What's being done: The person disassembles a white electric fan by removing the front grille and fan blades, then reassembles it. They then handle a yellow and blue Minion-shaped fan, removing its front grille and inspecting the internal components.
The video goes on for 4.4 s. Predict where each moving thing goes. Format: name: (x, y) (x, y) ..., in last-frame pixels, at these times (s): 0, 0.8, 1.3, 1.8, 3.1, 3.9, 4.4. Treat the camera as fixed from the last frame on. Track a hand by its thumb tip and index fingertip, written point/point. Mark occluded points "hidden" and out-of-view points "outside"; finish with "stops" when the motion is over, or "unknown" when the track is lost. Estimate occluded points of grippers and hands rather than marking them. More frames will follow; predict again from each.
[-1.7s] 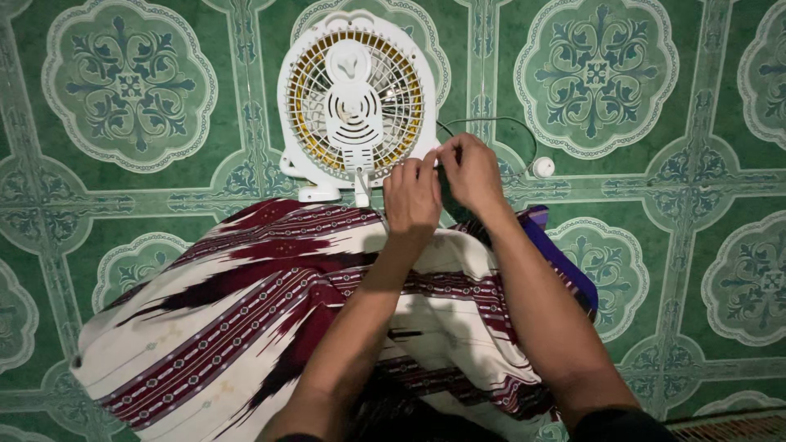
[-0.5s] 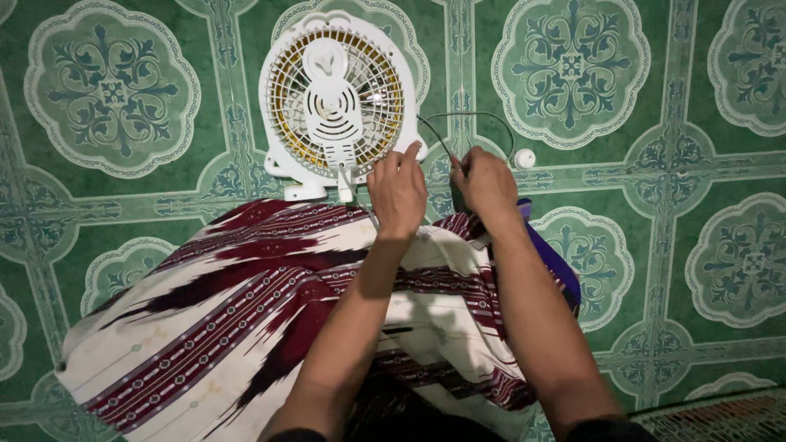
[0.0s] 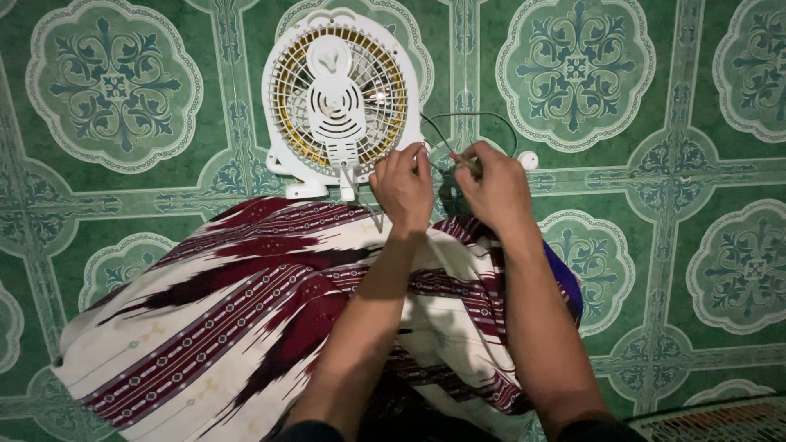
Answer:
small screwdriver: (463, 161) (457, 158) (451, 155) (441, 145) stops
right hand: (460, 168)/(466, 157) (455, 166)/(454, 149) (449, 167)/(462, 140) (432, 147)/(442, 131) (437, 156)/(431, 131) (429, 146)/(436, 115) (422, 147)/(430, 124)

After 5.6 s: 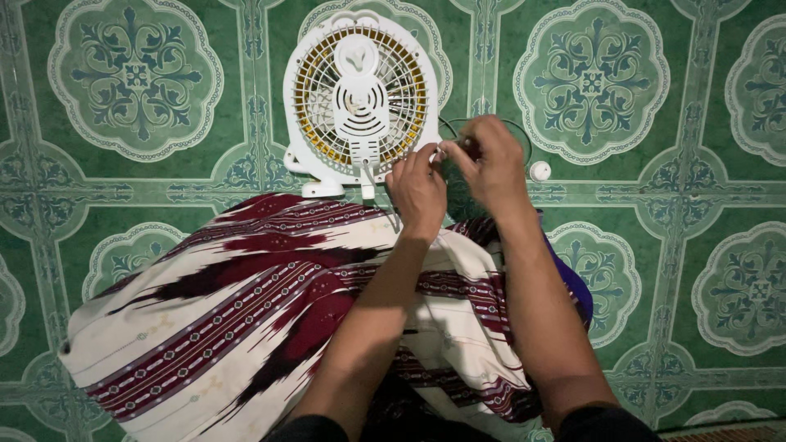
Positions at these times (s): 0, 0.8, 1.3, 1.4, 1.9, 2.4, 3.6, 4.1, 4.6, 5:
right hand: (446, 146)/(465, 135) (452, 140)/(467, 131) (449, 144)/(475, 141) (451, 141)/(468, 130) (457, 144)/(468, 133) (459, 149)/(461, 141) (475, 147)/(475, 132) (460, 155)/(479, 154) (467, 147)/(476, 147) (465, 144)/(463, 134)

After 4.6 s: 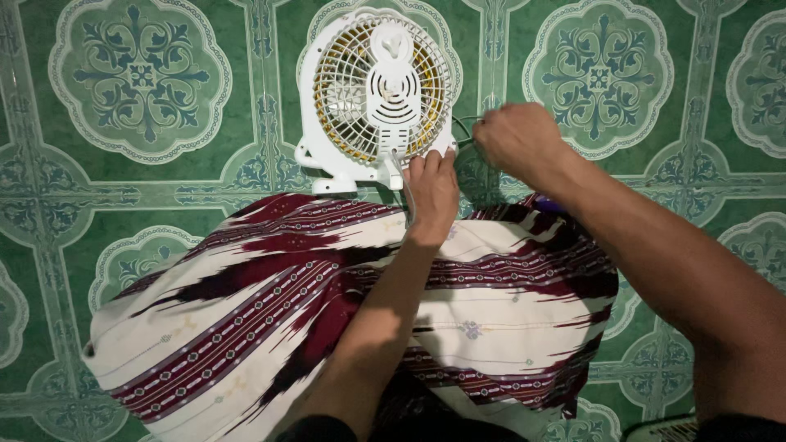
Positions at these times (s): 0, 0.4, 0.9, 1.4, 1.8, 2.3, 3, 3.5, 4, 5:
left hand: (452, 166)/(453, 149) (450, 165)/(451, 149) (451, 165)/(451, 149) (452, 168)/(451, 149) (450, 176)/(447, 160) (452, 174)/(449, 151) (450, 176)/(448, 162) stops
right hand: (487, 141)/(495, 142) (486, 138)/(483, 128) (484, 150)/(493, 134) (484, 142)/(490, 144) (473, 144)/(475, 135) (484, 139)/(471, 127) (482, 144)/(491, 149) (471, 149)/(477, 144) (470, 145)/(465, 134) (476, 149)/(483, 147)

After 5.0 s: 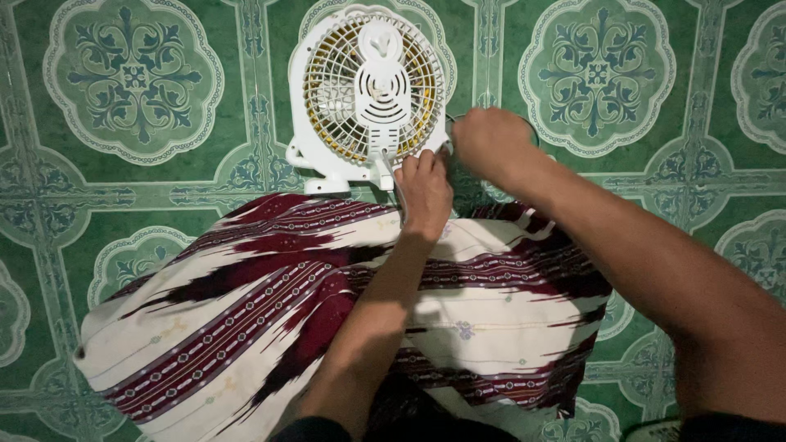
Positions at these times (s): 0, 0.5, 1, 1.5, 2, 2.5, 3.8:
small screwdriver: (451, 144) (547, 104) (545, 137) (556, 130) (556, 127) (495, 125) (479, 136)
left hand: (438, 173)/(440, 159) (446, 169)/(446, 151) (442, 169)/(441, 155) (526, 138)/(525, 129) (528, 132)/(523, 134) (485, 132)/(479, 127) (404, 169)/(413, 116)
right hand: (468, 149)/(476, 146) (543, 109)/(537, 100) (540, 142)/(545, 138) (561, 136)/(556, 131) (553, 122)/(549, 130) (479, 124)/(475, 130) (463, 141)/(460, 143)

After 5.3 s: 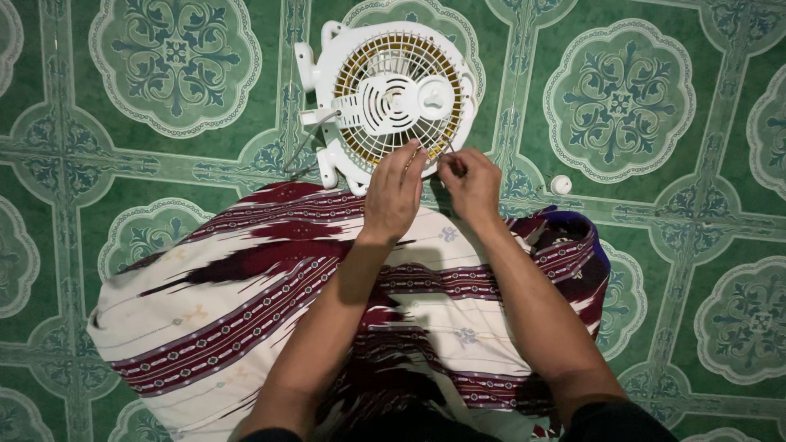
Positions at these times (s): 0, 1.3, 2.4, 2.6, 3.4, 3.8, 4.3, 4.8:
small white electric fan: (391, 106) (384, 102) (378, 103) stops
small screwdriver: (454, 157) (454, 167) (440, 158) (441, 159) (435, 163) (433, 160) (427, 153) (430, 153)
right hand: (442, 164)/(446, 159) (462, 188)/(459, 169) (458, 171)/(452, 156) (460, 174)/(450, 159) (451, 176)/(456, 171) (449, 172)/(452, 164) (445, 169)/(439, 154) (448, 166)/(446, 150)

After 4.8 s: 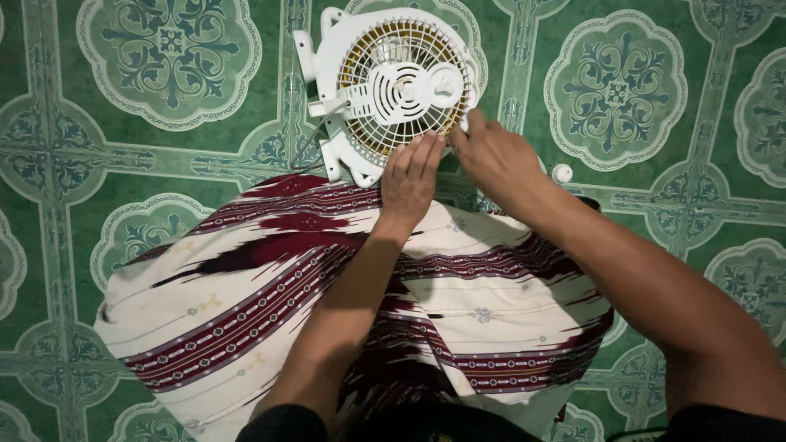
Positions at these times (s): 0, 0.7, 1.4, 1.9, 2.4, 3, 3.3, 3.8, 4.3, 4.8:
small screwdriver: (452, 141) (454, 145) (455, 147) (464, 147) (454, 146) (453, 146) (452, 146) (560, 134) (570, 176) (561, 176)
left hand: (428, 159)/(440, 139) (427, 162)/(441, 140) (434, 159)/(442, 140) (436, 154)/(397, 95) (427, 165)/(393, 90) (426, 166)/(392, 92) (425, 166)/(392, 92) (424, 164)/(388, 90) (494, 177)/(493, 136) (545, 176)/(547, 171)
right hand: (471, 154)/(469, 138) (471, 158)/(474, 152) (470, 158)/(474, 155) (482, 155)/(477, 140) (473, 156)/(470, 143) (468, 153)/(468, 146) (466, 159)/(468, 161) (556, 144)/(555, 127) (563, 179)/(563, 179) (566, 174)/(561, 173)

